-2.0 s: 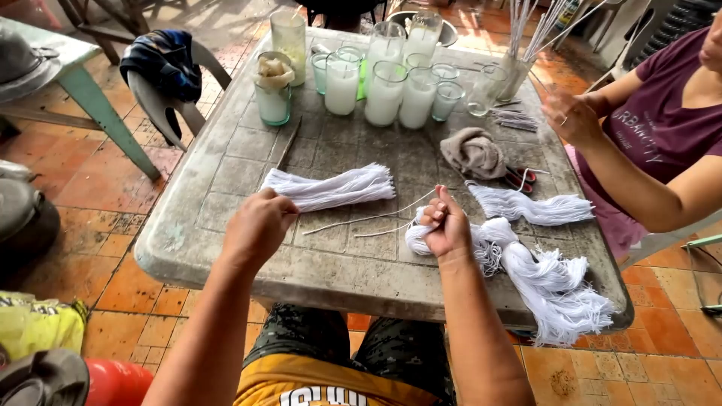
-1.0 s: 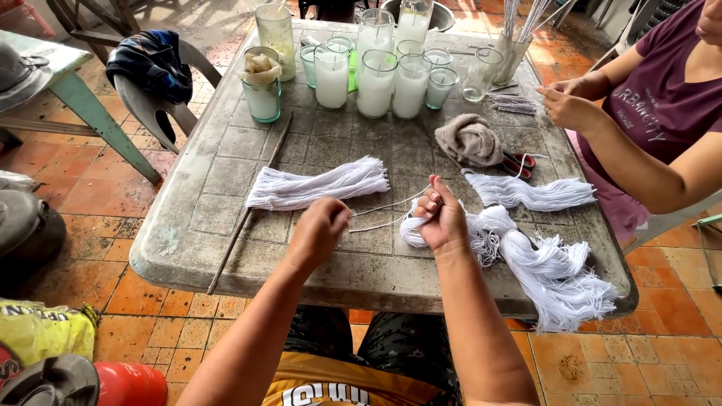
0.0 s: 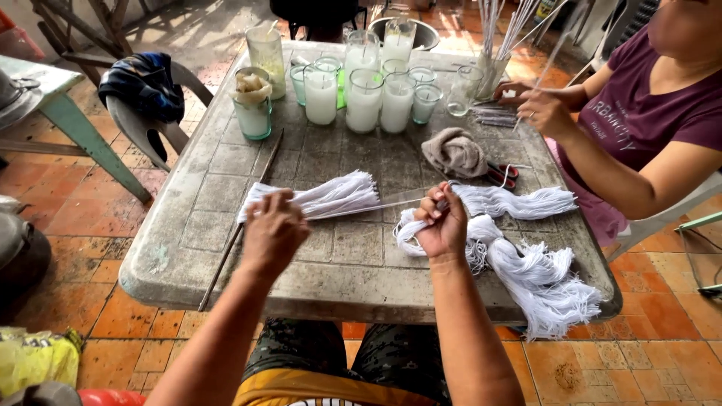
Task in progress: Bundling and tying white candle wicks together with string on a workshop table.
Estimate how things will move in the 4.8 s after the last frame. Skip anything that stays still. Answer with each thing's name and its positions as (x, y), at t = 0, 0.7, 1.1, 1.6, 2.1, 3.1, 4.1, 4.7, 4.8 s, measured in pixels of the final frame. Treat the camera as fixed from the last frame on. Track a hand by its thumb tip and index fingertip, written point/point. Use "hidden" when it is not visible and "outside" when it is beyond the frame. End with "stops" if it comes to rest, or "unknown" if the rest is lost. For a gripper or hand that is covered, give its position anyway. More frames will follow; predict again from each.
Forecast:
small looped bundle of white wicks: (411, 230) (400, 214) (402, 211) (410, 207) (388, 234) (409, 213) (432, 216) (484, 221) (465, 223)
single white wick string: (367, 209) (342, 259) (300, 242) (374, 204) (382, 219) (381, 207) (409, 209) hidden hidden
left hand: (301, 229)/(297, 228) (347, 203)/(354, 189) (382, 209)/(390, 208) (373, 205)/(369, 208) (389, 220)/(389, 220) (383, 210)/(381, 212) (389, 221)/(389, 213) (415, 251)/(418, 244) (415, 249)/(412, 246)
right hand: (445, 188)/(444, 187) (370, 214)/(370, 214) (376, 210)/(381, 212) (387, 204)/(387, 202) (379, 214)/(386, 222) (385, 206)/(384, 209) (442, 181)/(434, 154) (461, 207)/(468, 188) (446, 213)/(447, 194)

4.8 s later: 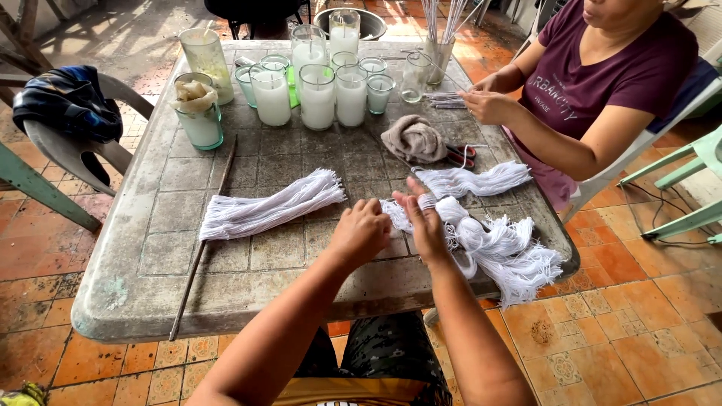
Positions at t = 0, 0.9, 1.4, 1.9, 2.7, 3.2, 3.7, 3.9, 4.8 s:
small looped bundle of white wicks: (429, 205) (426, 215) (441, 206) (362, 237) (416, 221) (422, 220) (403, 233) (392, 241) (417, 231)
single white wick string: hidden (384, 210) (67, 182) (311, 221) (319, 234) (344, 243) (308, 239) (302, 248) (318, 239)
left hand: (385, 237)/(382, 234) (389, 216)/(386, 217) (124, 156)/(133, 171) (276, 191)/(268, 194) (261, 253)/(258, 256) (303, 254)/(298, 254) (246, 237)/(240, 237) (240, 248)/(234, 249) (252, 254)/(234, 231)
right hand: (409, 198)/(408, 179) (430, 198)/(415, 183) (414, 196)/(417, 182) (335, 245)/(333, 241) (395, 218)/(393, 224) (403, 213)/(400, 222) (375, 238)/(378, 239) (367, 249)/(367, 247) (391, 227)/(394, 226)

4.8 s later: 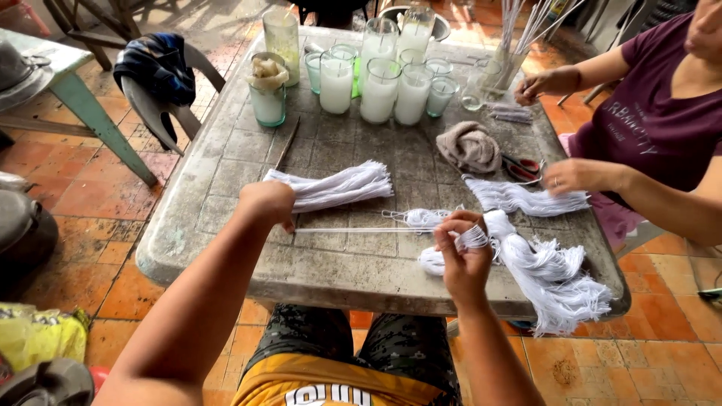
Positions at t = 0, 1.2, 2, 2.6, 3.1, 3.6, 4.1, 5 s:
small looped bundle of white wicks: (465, 240) (393, 262) (434, 237) (407, 259) (558, 252) (427, 226) (452, 215) (418, 223)
single white wick string: (361, 230) (310, 237) (391, 228) (397, 237) (656, 242) hidden hidden hidden
single white wick string: hidden hidden hidden hidden (394, 215) (397, 212) (271, 230) (355, 230)
left hand: (294, 233)/(280, 208) (383, 251)/(389, 255) (387, 229)/(384, 228) (402, 237)/(401, 229) (383, 210)/(384, 206) (383, 210)/(380, 210) (286, 180)/(294, 172) (350, 200)/(360, 195)
right hand: (439, 231)/(441, 231) (386, 241)/(377, 246) (399, 227)/(404, 229) (426, 242)/(416, 255) (624, 227)/(678, 207) (391, 244)/(420, 200) (412, 216)/(435, 186) (394, 218)/(393, 217)

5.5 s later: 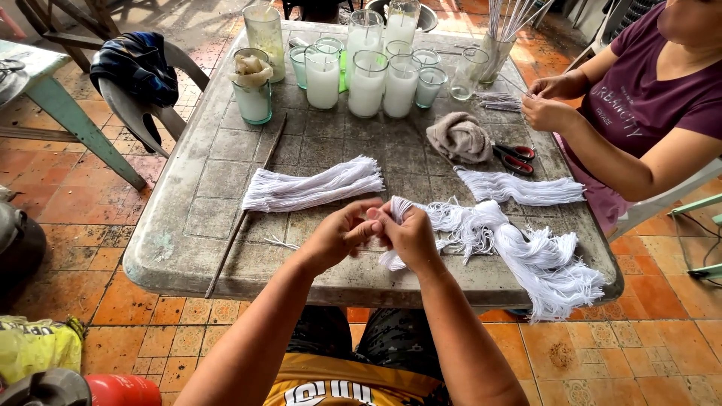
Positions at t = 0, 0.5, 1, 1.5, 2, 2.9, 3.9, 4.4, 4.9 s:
small looped bundle of white wicks: (398, 214) (393, 260) (402, 246) (401, 247) (399, 223) (391, 206) (453, 187) (388, 236) (410, 251)
single white wick string: (289, 246) (361, 216) (341, 241) (360, 232) (352, 240) (351, 230) (388, 211) (369, 301) (371, 248)
left hand: (382, 226)/(382, 206) (342, 223)/(332, 238) (281, 230)/(283, 225) (332, 243)/(325, 243) (328, 238)/(321, 239) (320, 271)/(313, 273) (322, 275)/(321, 276) (367, 227)/(388, 217) (370, 251)/(367, 251)
right hand: (371, 216)/(374, 225) (394, 210)/(381, 213) (415, 202)/(413, 194) (415, 202)/(412, 195) (409, 179)/(404, 178) (397, 159)/(392, 159) (437, 147)/(440, 150) (366, 252)/(370, 248) (386, 246)/(381, 241)

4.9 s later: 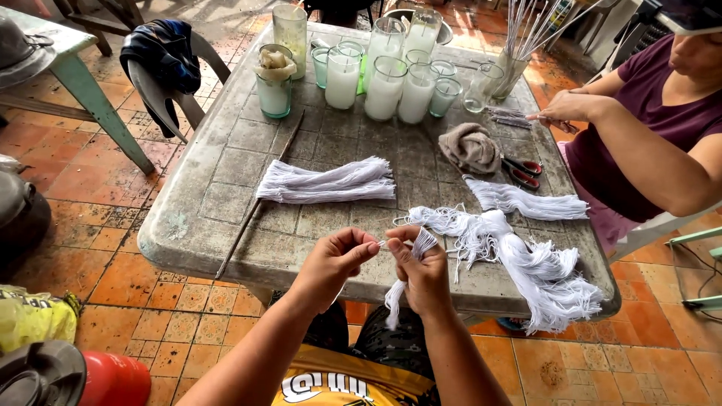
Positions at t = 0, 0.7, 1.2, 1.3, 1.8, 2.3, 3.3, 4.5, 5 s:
small looped bundle of white wicks: (417, 250) (414, 260) (425, 263) (425, 268) (399, 284) (465, 260) (429, 209) (430, 257) (430, 257)
single white wick string: (380, 244) (382, 247) (370, 275) (388, 258) (382, 259) (449, 253) hidden hidden hidden
single white wick string: hidden hidden hidden hidden hidden hidden (342, 194) (382, 226) (390, 230)
left hand: (379, 246)/(376, 247) (377, 245)/(377, 242) (383, 258)/(383, 258) (386, 259)/(386, 259) (396, 255)/(397, 253) (428, 263)/(424, 267) (295, 170)/(301, 167) (319, 214)/(318, 211) (335, 209)/(330, 209)
right hand: (394, 243)/(390, 238) (386, 257)/(384, 259) (393, 255)/(393, 255) (392, 262)/(392, 262) (412, 290)/(402, 290) (535, 232)/(513, 197) (393, 218)/(403, 189) (479, 222)/(472, 218) (479, 222)/(471, 216)

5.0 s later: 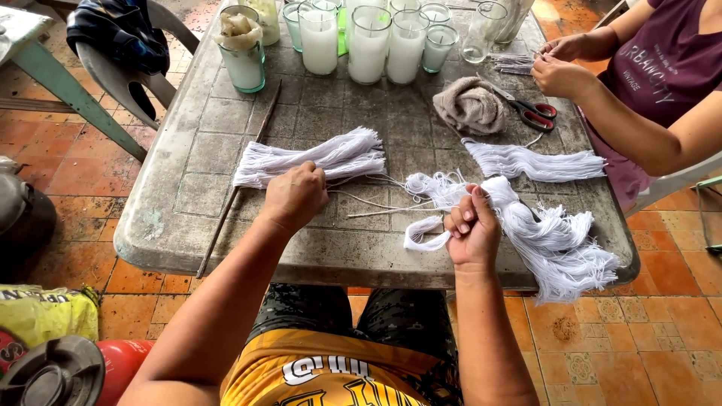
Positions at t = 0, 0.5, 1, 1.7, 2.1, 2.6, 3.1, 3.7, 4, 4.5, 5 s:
small looped bundle of white wicks: (426, 233) (424, 236) (455, 234) (422, 218) (386, 246) (405, 227) (417, 229) (397, 255) (509, 239) (468, 199) (441, 198)
single white wick string: (381, 208) (389, 212) (374, 193) (375, 213) (366, 226) (373, 209) (374, 213) (384, 234) (439, 218) hidden hidden
single white wick string: hidden hidden hidden hidden hidden hidden hidden hidden hidden (398, 187) (284, 151)
left hand: (322, 189)/(315, 190) (351, 221)/(344, 219) (290, 202)/(288, 194) (382, 219)/(382, 211) (377, 236)/(377, 233) (365, 209)/(364, 205) (372, 218)/(370, 217) (383, 225)/(383, 218) (387, 218)/(394, 207) (385, 177)/(385, 178) (200, 126)/(214, 128)
right hand: (479, 192)/(469, 187) (472, 193)/(463, 187) (482, 190)/(483, 192) (383, 210)/(382, 210) (385, 217)/(352, 224) (380, 222)/(378, 221) (385, 217)/(386, 218) (405, 244)/(395, 264) (574, 213)/(599, 186) (434, 196)/(442, 174) (407, 212)/(426, 170)

